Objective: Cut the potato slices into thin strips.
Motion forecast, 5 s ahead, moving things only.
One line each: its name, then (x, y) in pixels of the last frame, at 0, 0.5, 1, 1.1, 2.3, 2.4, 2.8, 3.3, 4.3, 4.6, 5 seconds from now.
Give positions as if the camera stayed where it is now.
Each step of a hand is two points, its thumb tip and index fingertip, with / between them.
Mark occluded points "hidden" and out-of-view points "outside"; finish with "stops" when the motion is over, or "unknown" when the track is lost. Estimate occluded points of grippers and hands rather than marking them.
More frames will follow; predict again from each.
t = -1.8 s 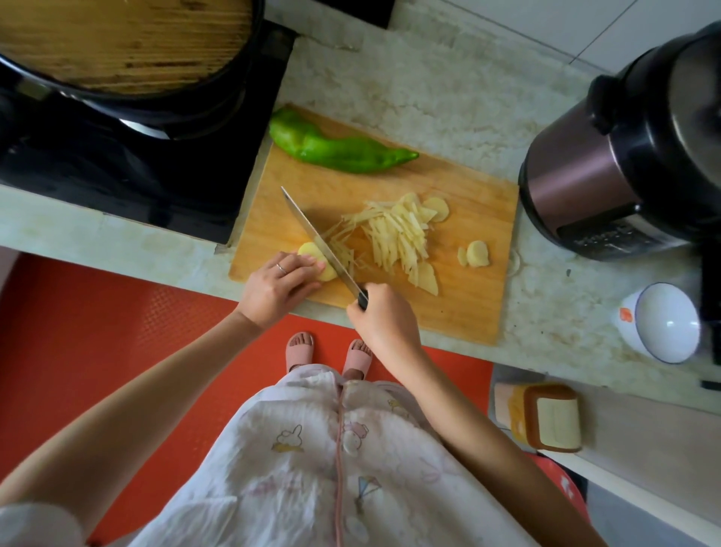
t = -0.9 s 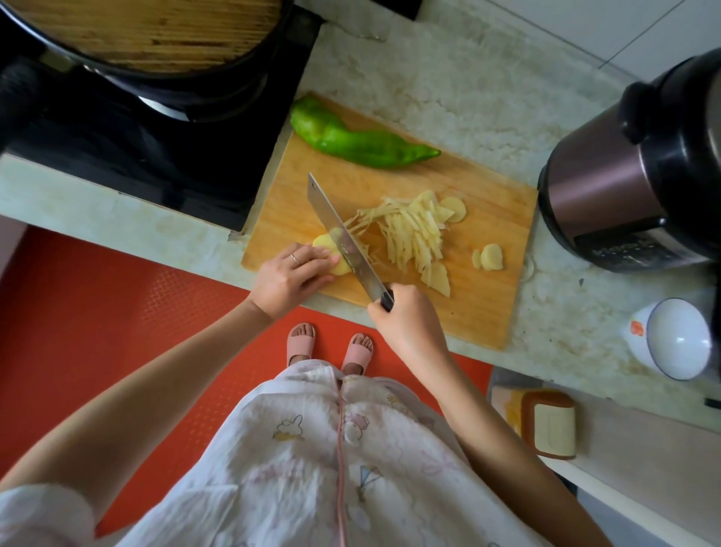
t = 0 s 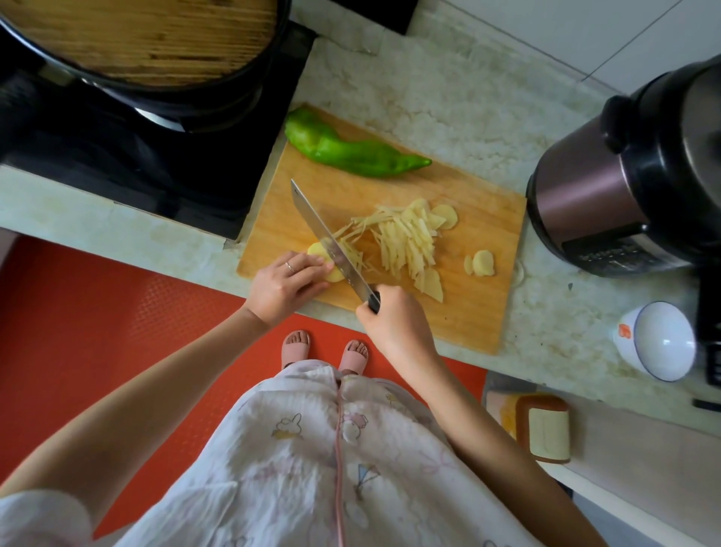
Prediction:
cleaver with black handle: (337, 252) (338, 249) (340, 252) (340, 252) (332, 249) (335, 248) (327, 246) (333, 250) (339, 251) (331, 249) (326, 241)
right hand: (366, 300)/(378, 317) (366, 303)/(375, 317) (368, 303)/(383, 317) (368, 304)/(381, 318) (359, 298)/(368, 313) (361, 298)/(371, 313) (353, 296)/(359, 311) (361, 298)/(368, 313) (359, 299)/(365, 315) (359, 298)/(366, 314) (349, 293)/(354, 308)

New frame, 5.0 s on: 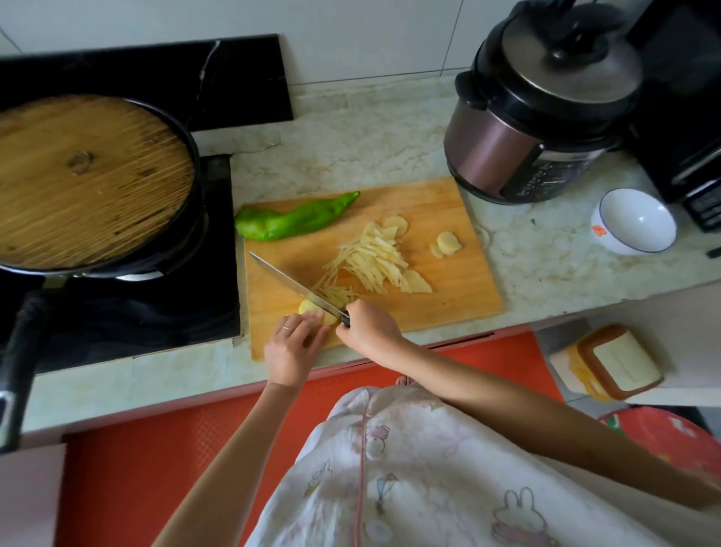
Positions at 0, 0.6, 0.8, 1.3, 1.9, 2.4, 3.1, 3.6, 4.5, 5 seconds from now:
cleaver with black handle: (305, 292) (307, 296) (303, 296) (321, 285) (389, 276) (424, 266) (464, 266) (412, 239) (371, 278) (365, 287)
stack of potato slices: (317, 311) (317, 311) (315, 311) (317, 313) (338, 301) (340, 308) (340, 308) (340, 308) (355, 296) (355, 298)
pile of thin potato strips: (373, 257) (373, 257) (373, 257) (373, 257) (379, 246) (391, 245) (364, 259) (372, 257) stops
left hand: (326, 323)/(319, 317) (326, 324)/(319, 318) (327, 324)/(319, 318) (325, 323)/(318, 318) (348, 313)/(339, 308) (414, 265)/(402, 223) (395, 229)/(395, 231) (338, 267)/(329, 260) (353, 317)/(334, 294) (355, 324)/(344, 300)
right hand: (347, 324)/(355, 332) (351, 322)/(362, 330) (351, 323)/(360, 333) (354, 317)/(361, 325) (429, 302)/(416, 276) (461, 270)/(447, 252) (510, 258)/(507, 256) (441, 274)/(447, 267) (395, 305)/(403, 305) (388, 314)/(396, 317)

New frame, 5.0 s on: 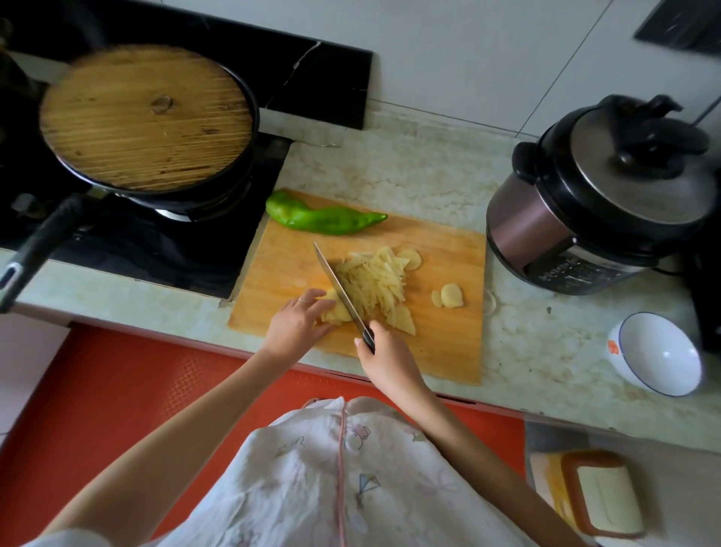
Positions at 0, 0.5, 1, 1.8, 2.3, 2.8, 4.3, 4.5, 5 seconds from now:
cleaver with black handle: (347, 302) (352, 291) (356, 299) (353, 302) (350, 300) (342, 293) (342, 293) (337, 289) (336, 287)
left hand: (330, 332)/(329, 306) (332, 316)/(336, 307) (333, 314)/(346, 301) (332, 316)/(341, 302) (332, 314)/(339, 305) (332, 314)/(337, 305) (330, 311)/(333, 306) stops
right hand: (357, 335)/(364, 341) (366, 325)/(375, 336) (374, 333)/(378, 335) (373, 339)/(381, 351) (374, 340)/(381, 347) (368, 336)/(374, 346) (365, 334)/(370, 343) (360, 329)/(365, 335) (360, 328)/(366, 338)

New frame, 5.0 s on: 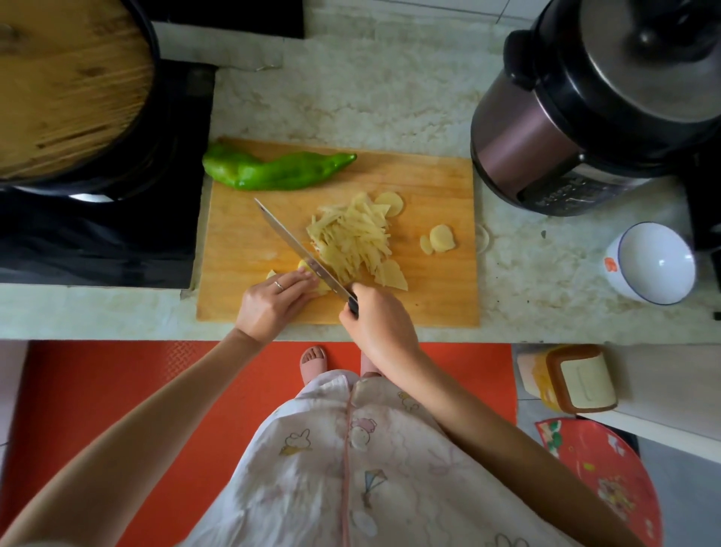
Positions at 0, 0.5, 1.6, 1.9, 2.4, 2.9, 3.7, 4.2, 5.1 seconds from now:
cleaver with black handle: (312, 261) (306, 262) (302, 271) (303, 269) (306, 269) (301, 251) (304, 260) (314, 259) (354, 245)
left hand: (310, 287)/(311, 278) (311, 285)/(311, 278) (309, 286)/(310, 282) (310, 289)/(310, 282) (311, 285)/(311, 279) (312, 288)/(312, 279) (311, 288)/(310, 281) (311, 289)/(311, 281) (330, 276)/(320, 257)
right hand: (349, 302)/(358, 314) (345, 303)/(350, 308) (345, 309)/(348, 309) (345, 308)/(345, 304) (347, 309)/(349, 311) (335, 290)/(341, 299) (346, 300)/(354, 314) (348, 300)/(355, 311) (377, 296)/(384, 314)

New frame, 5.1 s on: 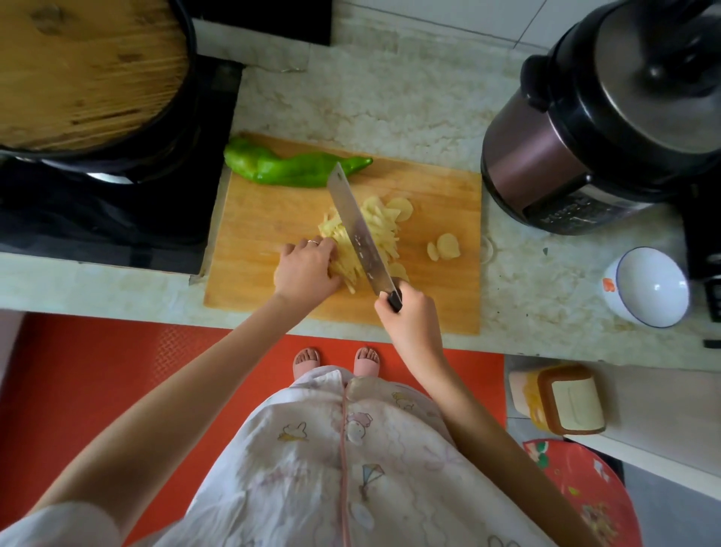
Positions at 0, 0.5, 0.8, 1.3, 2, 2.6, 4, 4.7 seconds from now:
cleaver with black handle: (366, 244) (377, 251) (367, 261) (327, 275) (313, 262) (308, 257) (297, 255) (302, 260)
stack of potato slices: (317, 264) (316, 281) (316, 281) (316, 280) (315, 277) stops
left hand: (338, 273)/(329, 254) (326, 252)/(333, 247) (302, 261)/(311, 252) (314, 290)/(313, 283) (312, 288)/(313, 280) (312, 287)/(312, 280) (312, 285)/(309, 281) (311, 284)/(307, 283)
right hand: (384, 295)/(391, 312) (395, 301)/(404, 320) (390, 308)/(398, 329) (352, 315)/(359, 330) (340, 306)/(346, 316) (336, 301)/(340, 308) (327, 300)/(331, 305) (335, 302)/(340, 314)

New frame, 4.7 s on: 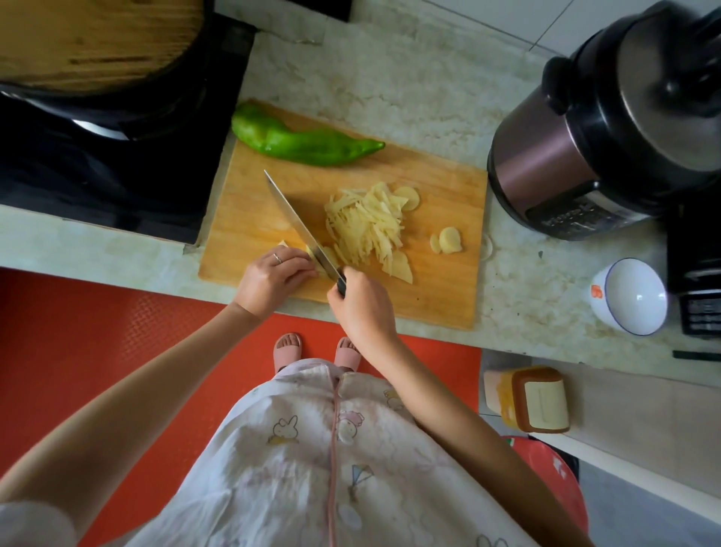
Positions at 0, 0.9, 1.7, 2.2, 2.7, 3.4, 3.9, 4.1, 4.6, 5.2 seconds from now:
left hand: (314, 264)/(308, 264) (309, 263)/(309, 260) (308, 262)/(311, 264) (307, 260)/(306, 261) (307, 259)/(306, 262) (306, 260)/(308, 264) (305, 258)/(306, 266) (304, 259)/(307, 267) (297, 262)/(306, 267) (298, 262)/(304, 267)
right hand: (338, 285)/(343, 297) (340, 289)/(348, 302) (336, 285)/(342, 292) (342, 288)/(350, 301) (338, 287)/(344, 299) (332, 282)/(338, 291) (344, 298)/(349, 310) (338, 289)/(344, 300) stops

